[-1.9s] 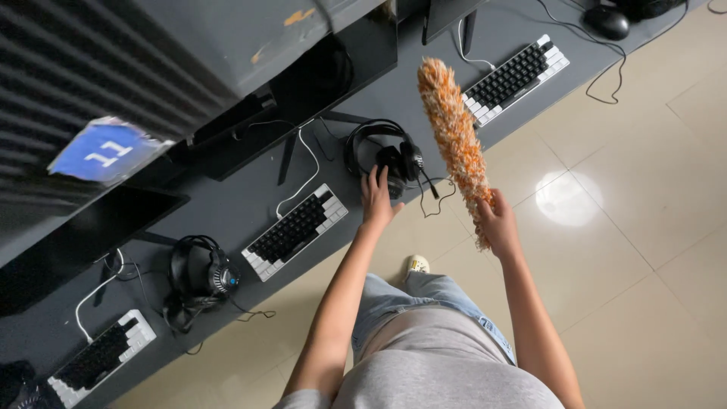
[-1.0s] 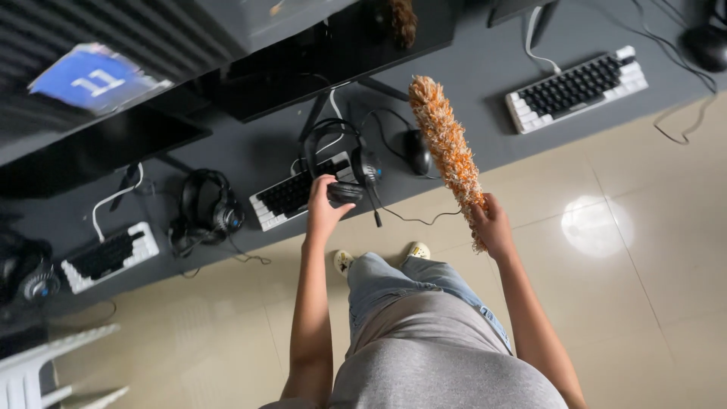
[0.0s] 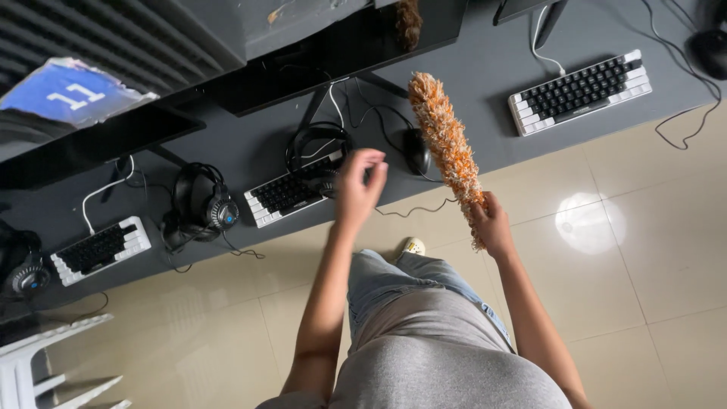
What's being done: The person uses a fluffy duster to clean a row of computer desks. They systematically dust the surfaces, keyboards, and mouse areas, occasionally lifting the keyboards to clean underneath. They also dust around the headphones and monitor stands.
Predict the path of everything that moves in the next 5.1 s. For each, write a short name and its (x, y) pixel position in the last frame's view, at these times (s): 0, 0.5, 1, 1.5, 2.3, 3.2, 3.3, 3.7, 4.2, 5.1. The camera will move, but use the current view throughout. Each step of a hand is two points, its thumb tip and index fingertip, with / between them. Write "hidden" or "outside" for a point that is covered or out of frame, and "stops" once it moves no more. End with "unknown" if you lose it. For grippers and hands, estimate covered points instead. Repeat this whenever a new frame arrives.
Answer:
orange and white fluffy duster: (449, 149) (469, 155) (479, 172) (422, 195) (416, 124) (424, 104) (398, 102) (391, 89) (415, 124) (476, 160)
black wired mouse: (416, 151) (416, 147) (416, 147) (385, 162) (376, 173) (384, 173) (384, 174) (387, 174) (397, 172) (405, 164)
left hand: (383, 165)/(379, 155) (436, 171)/(412, 138) (431, 167)/(419, 130) (397, 178)/(377, 152) (388, 191)/(366, 161) (397, 189)/(374, 160) (396, 190)/(373, 161) (403, 190)/(380, 160) (416, 185)/(393, 158) (422, 190)/(409, 152)
right hand: (473, 203)/(472, 198) (489, 212)/(489, 207) (497, 229)/(498, 223) (465, 232)/(462, 224) (428, 181)/(432, 178) (423, 160)/(427, 157) (414, 148)/(418, 139) (412, 118)/(418, 112) (453, 178)/(457, 175) (476, 231)/(482, 223)

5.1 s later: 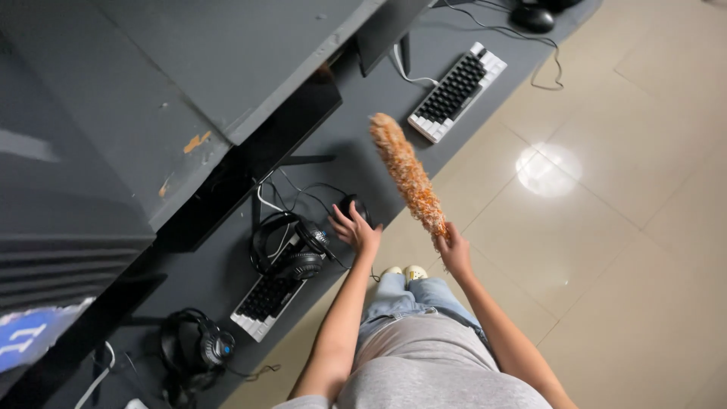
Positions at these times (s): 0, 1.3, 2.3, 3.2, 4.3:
orange and white fluffy duster: (408, 178) (534, 75) (553, 71) (485, 86) (381, 106)
black and white keyboard: (457, 92) (457, 89) (464, 81) (463, 75) (436, 92)
left hand: (380, 225)/(351, 201) (448, 130)/(418, 108) (465, 115)/(434, 80) (482, 119)/(439, 99) (436, 138)/(397, 108)
right hand: (441, 235)/(443, 225) (548, 131)/(552, 125) (585, 119)/(584, 114) (509, 116)/(507, 109) (404, 116)/(399, 113)

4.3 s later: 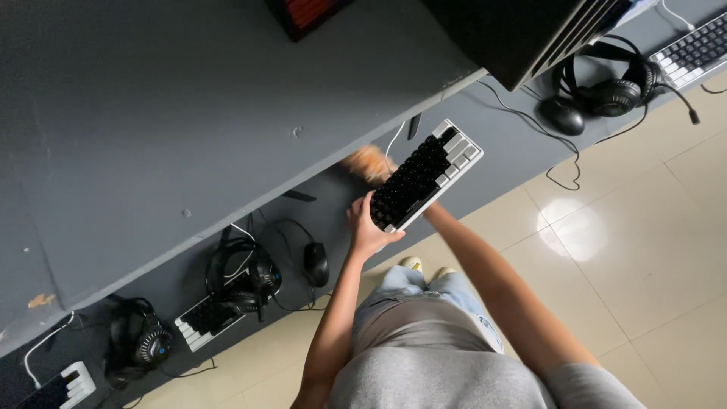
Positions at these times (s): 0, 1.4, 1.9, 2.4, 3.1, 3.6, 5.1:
orange and white fluffy duster: (373, 166) (492, 154) (502, 161) (565, 125) (639, 115) (635, 111) (510, 99)
black and white keyboard: (424, 177) (416, 190) (418, 189) (421, 190) stops
black wired mouse: (561, 115) (561, 115) (561, 115) (561, 115) (549, 112) (547, 111) (533, 127)
left hand: (401, 233)/(372, 191) (402, 230)/(381, 193) (410, 225)/(390, 187) (494, 168)/(479, 143) (576, 121)/(546, 92) (579, 122)/(552, 97) (548, 133)/(520, 122)
right hand: (392, 183)/(390, 176) (497, 216)/(501, 209) (515, 227)/(518, 218) (589, 192)/(590, 183) (689, 175)/(686, 166) (689, 169)/(685, 160) (546, 129)/(547, 125)

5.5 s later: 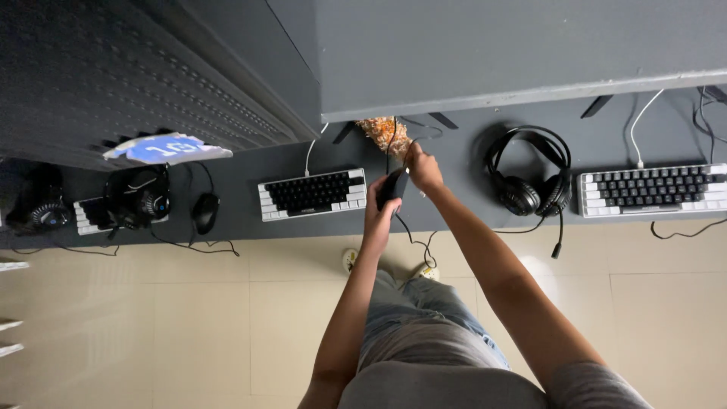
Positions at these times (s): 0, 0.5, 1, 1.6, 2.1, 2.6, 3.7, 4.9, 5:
orange and white fluffy duster: (385, 133) (439, 155) (428, 133) (453, 153) (492, 175) (621, 183) (547, 190) (571, 114) (574, 126)
black wired mouse: (392, 187) (383, 184) (402, 188) (396, 195) (411, 188) (404, 193) stops
black headset with microphone: (528, 170) (528, 170) (528, 170) (528, 170) (528, 170) (528, 170) (459, 169) stops
left hand: (398, 200)/(388, 178) (388, 193)/(379, 173) (410, 199)/(400, 178) (411, 204)/(390, 188) (427, 205)/(409, 180) (500, 219)/(498, 179) (460, 219)/(453, 191) (467, 215)/(464, 188) (471, 214)/(469, 187)
right hand: (407, 156)/(412, 150) (451, 196)/(455, 192) (443, 164)/(445, 158) (466, 205)/(469, 201) (496, 236)/(498, 229) (591, 255)/(588, 247) (540, 250)/(544, 246) (551, 154)/(557, 158) (552, 176)/(557, 173)

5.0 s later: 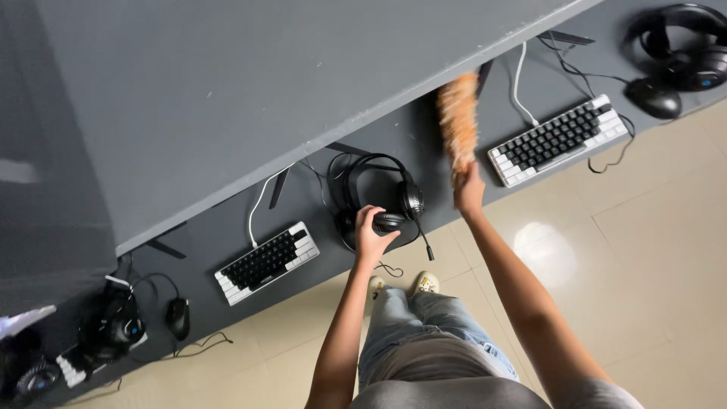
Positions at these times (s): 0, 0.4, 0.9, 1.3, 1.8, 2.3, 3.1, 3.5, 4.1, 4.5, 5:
orange and white fluffy duster: (458, 120) (477, 169) (492, 197) (522, 195) (602, 149) (674, 134) (613, 161) (546, 151) (566, 121) (580, 101) (599, 74)
black and white keyboard: (557, 141) (557, 141) (557, 141) (557, 141) (548, 148) (561, 141) (545, 134) (535, 119) (521, 126) (510, 129) (503, 134)
left hand: (397, 234)/(383, 211) (403, 228)/(395, 204) (424, 218)/(422, 195) (497, 203)/(500, 177) (546, 176)/(525, 148) (566, 173)/(544, 127) (546, 179)/(519, 138) (530, 168)/(498, 125) (513, 169)/(481, 126) (502, 169)/(470, 127) (499, 172)/(473, 134)
right hand: (461, 169)/(465, 164) (473, 230)/(478, 223) (485, 265)/(491, 259) (536, 259)/(543, 254) (638, 217)/(640, 215) (685, 204)/(688, 204) (625, 221)/(625, 223) (560, 182)/(567, 181) (513, 145)/(513, 148) (503, 135)/(506, 128) (585, 131)/(594, 126)

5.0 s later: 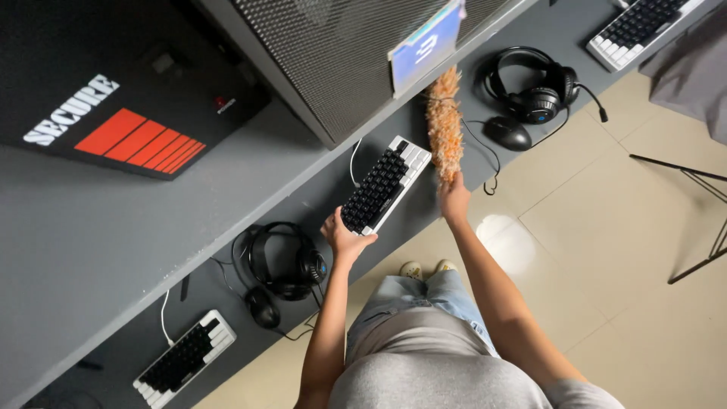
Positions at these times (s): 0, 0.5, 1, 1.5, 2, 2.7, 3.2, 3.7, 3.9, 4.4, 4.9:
orange and white fluffy duster: (445, 127) (448, 153) (449, 177) (526, 147) (560, 130) (542, 131) (521, 127) (524, 126) (514, 137) (460, 148) (409, 149)
black and white keyboard: (384, 187) (391, 191) (387, 192) (383, 199) (374, 202) stops
black wired mouse: (507, 133) (507, 133) (507, 133) (507, 133) (490, 149) (482, 156) (474, 166) (467, 151) (463, 159) (457, 176) (452, 178)
left hand: (374, 235)/(342, 205) (380, 235)/(350, 203) (380, 237)/(352, 204) (432, 183)/(406, 160) (521, 145)/(491, 127) (515, 141)/(493, 127) (500, 172)/(465, 160) (494, 153)/(466, 139) (489, 161)/(464, 144) (486, 183)/(455, 158) (476, 185)/(448, 164)
right hand: (447, 179)/(454, 173) (468, 196)/(467, 191) (491, 221)/(490, 220) (551, 202)/(548, 202) (610, 173)/(605, 171) (606, 165)/(599, 158) (580, 158)/(575, 153) (580, 159)/(576, 156) (582, 164)/(576, 159) (516, 161)/(508, 152) (469, 169)/(461, 158)

